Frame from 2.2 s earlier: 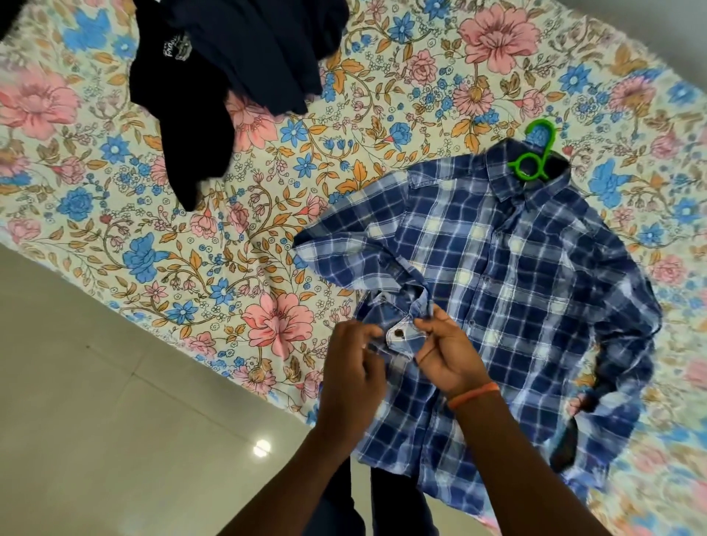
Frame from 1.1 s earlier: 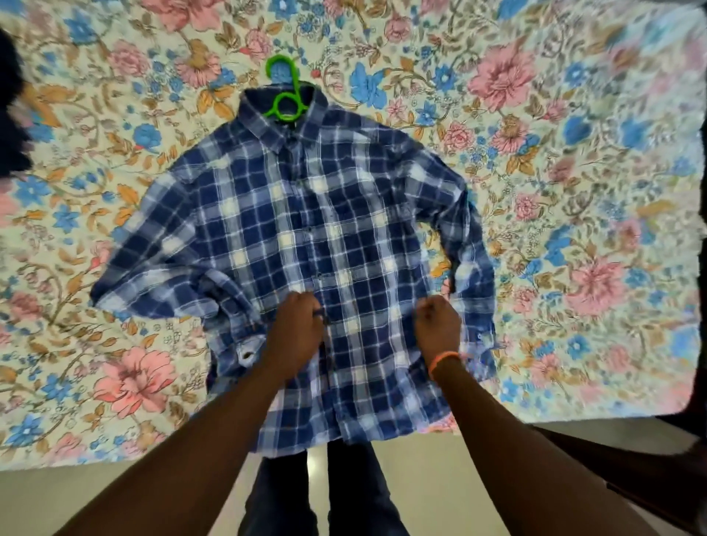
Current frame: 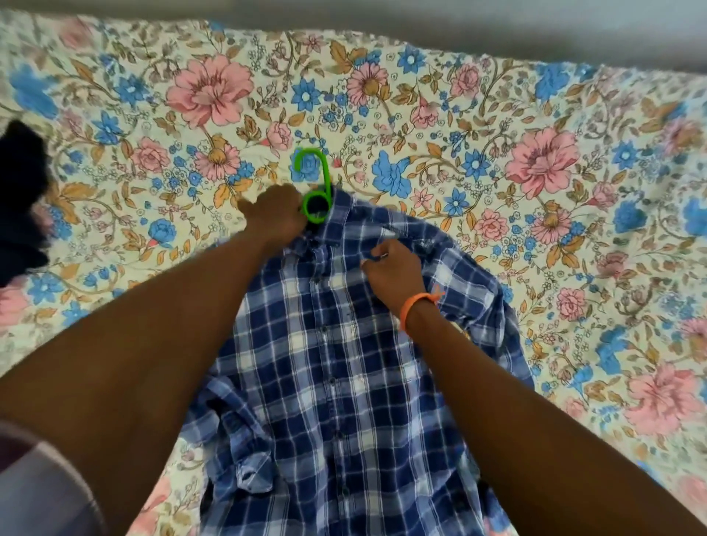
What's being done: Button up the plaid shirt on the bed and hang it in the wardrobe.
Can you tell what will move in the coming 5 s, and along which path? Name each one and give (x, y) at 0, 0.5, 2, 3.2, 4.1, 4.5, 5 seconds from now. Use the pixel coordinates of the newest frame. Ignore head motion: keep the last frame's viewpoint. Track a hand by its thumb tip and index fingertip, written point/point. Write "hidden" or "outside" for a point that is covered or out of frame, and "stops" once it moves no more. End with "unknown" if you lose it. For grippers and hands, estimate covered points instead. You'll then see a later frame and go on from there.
blue plaid shirt: (331, 370) (361, 534) hidden hidden hidden hidden hidden
green plastic hanger: (316, 203) (387, 232) hidden hidden hidden hidden hidden
left hand: (301, 215)/(292, 216) (324, 248)/(343, 233) unknown
right hand: (369, 259)/(375, 256) (415, 144)/(389, 160) unknown

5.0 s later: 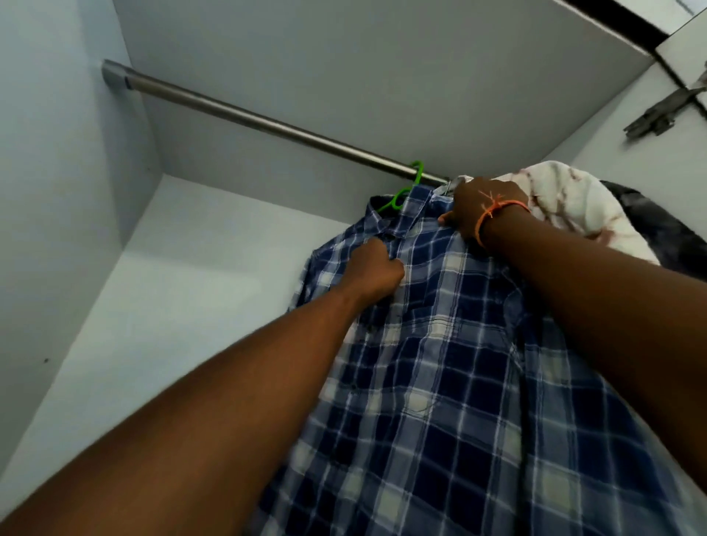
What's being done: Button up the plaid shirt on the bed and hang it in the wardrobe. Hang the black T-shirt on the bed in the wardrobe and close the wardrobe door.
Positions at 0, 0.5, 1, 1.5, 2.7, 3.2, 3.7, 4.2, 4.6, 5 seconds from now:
blue plaid shirt: (436, 370) (463, 387) (509, 483) (509, 483) hidden hidden hidden hidden hidden hidden
left hand: (395, 261)/(387, 265) (376, 305)/(376, 307) outside unknown
right hand: (441, 218)/(466, 199) (446, 233)/(457, 196) outside unknown

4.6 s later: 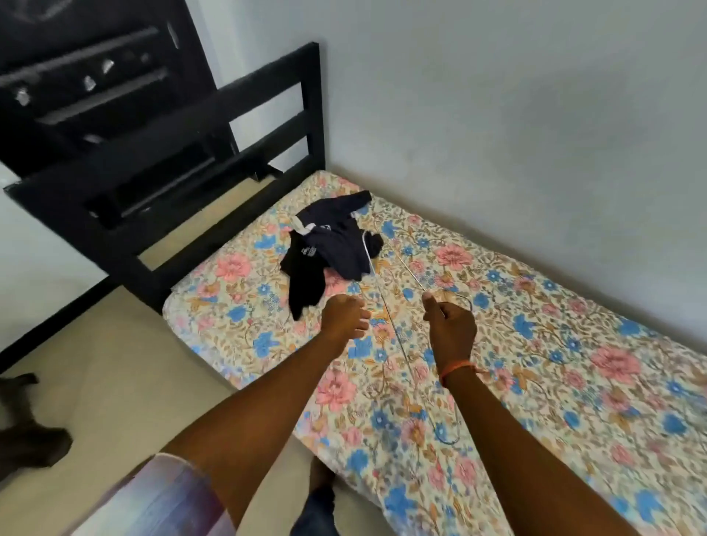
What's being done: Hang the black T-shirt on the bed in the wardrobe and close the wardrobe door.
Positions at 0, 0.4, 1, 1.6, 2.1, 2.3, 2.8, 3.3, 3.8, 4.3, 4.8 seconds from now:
metal wire hanger: (411, 326) (360, 270) (365, 227) (487, 162) (617, 151) (635, 168) outside (628, 135) (695, 127) outside outside
black printed T-shirt: (304, 273) (304, 273) (319, 226) (442, 246) (538, 284) (523, 284) (490, 253) (481, 283) (510, 290) (518, 279) (483, 273)
left hand: (360, 304)/(366, 307) (312, 271)/(290, 281) (319, 209)/(314, 208) (491, 211)/(474, 206) (577, 152)/(565, 196) (575, 178)/(581, 187) (602, 164)/(588, 175) (631, 166)/(577, 191) (589, 171)/(598, 192) (565, 125)/(577, 143) (695, 125)/(674, 143)
right hand: (428, 294)/(427, 326) (367, 255)/(369, 276) (370, 226)/(371, 242) (486, 180)/(495, 178) (599, 189)/(611, 188) (603, 207)/(645, 204) (678, 128)/outside (604, 143)/(678, 156) (646, 139)/outside (682, 178)/outside outside

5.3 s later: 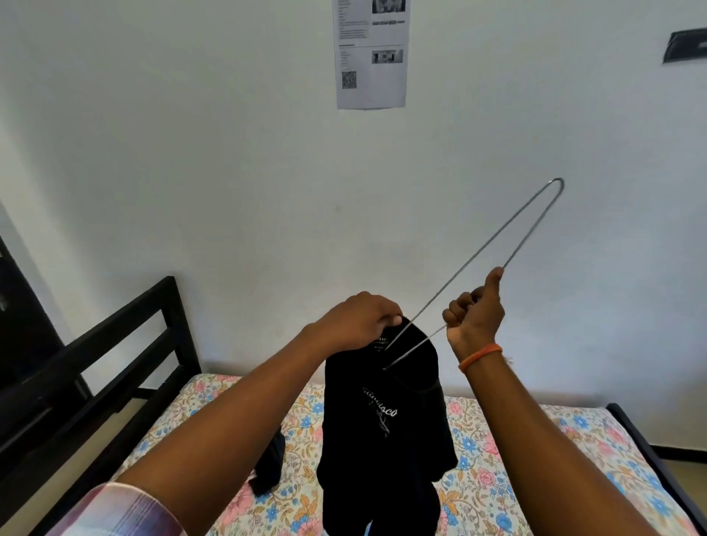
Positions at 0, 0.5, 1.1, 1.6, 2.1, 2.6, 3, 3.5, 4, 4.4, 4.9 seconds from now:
metal wire hanger: (470, 287) (412, 328) (419, 342) (443, 344) (458, 345) (462, 355) (463, 346) (469, 342) (496, 346) (498, 353) (530, 358)
black printed T-shirt: (381, 431) (387, 420) (409, 425) (426, 427) (451, 435) (443, 435) (446, 443) (454, 428) (474, 426) (484, 431) (512, 448)
left hand: (397, 314)/(393, 328) (372, 264)/(381, 285) (386, 323)/(341, 319) (382, 331)/(375, 323) (373, 328)/(381, 316) (382, 312)/(379, 308) (449, 329)/(461, 325) (425, 345)/(423, 341) (420, 328)/(425, 326) (476, 325)/(482, 330) (502, 350)/(511, 343)
right hand: (495, 266)/(483, 305) (430, 309)/(425, 342) (424, 334)/(458, 361) (448, 336)/(486, 361) (473, 330)/(507, 360) (474, 354)/(504, 386) (444, 357)/(454, 377) (460, 325)/(472, 346) (494, 325)/(507, 344) (486, 331)/(503, 354) (522, 334)/(536, 355)

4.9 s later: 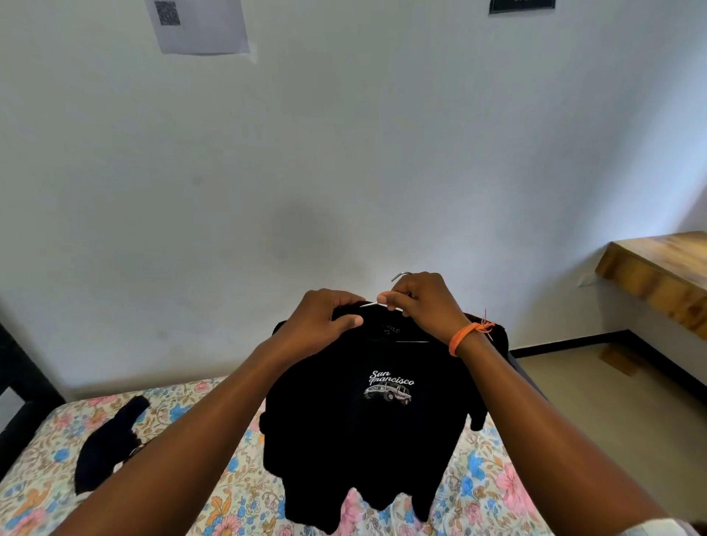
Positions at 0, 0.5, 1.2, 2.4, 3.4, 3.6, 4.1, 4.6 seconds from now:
metal wire hanger: (387, 317) (476, 324) hidden hidden hidden hidden hidden hidden
black printed T-shirt: (376, 409) (408, 399) outside hidden hidden hidden hidden hidden
left hand: (360, 315)/(369, 306) (415, 306)/(428, 304) outside unknown
right hand: (377, 295)/(393, 313) (540, 344)/(545, 320) unknown

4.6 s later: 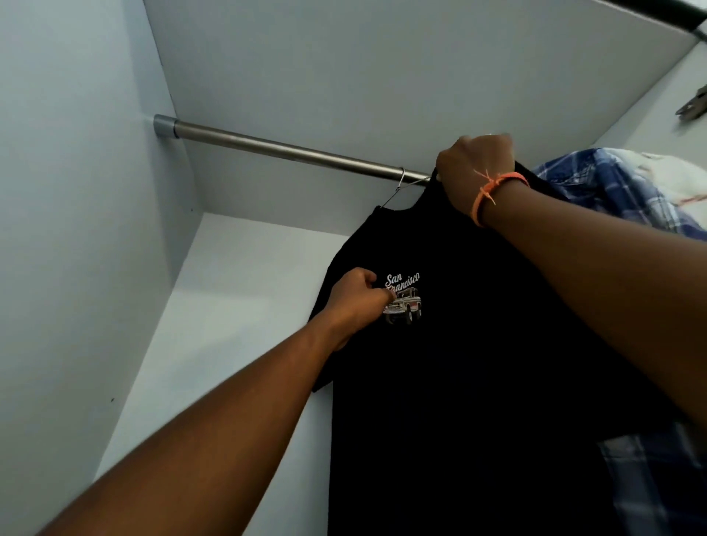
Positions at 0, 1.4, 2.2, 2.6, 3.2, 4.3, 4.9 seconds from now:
black printed T-shirt: (464, 365) outside hidden hidden hidden hidden hidden

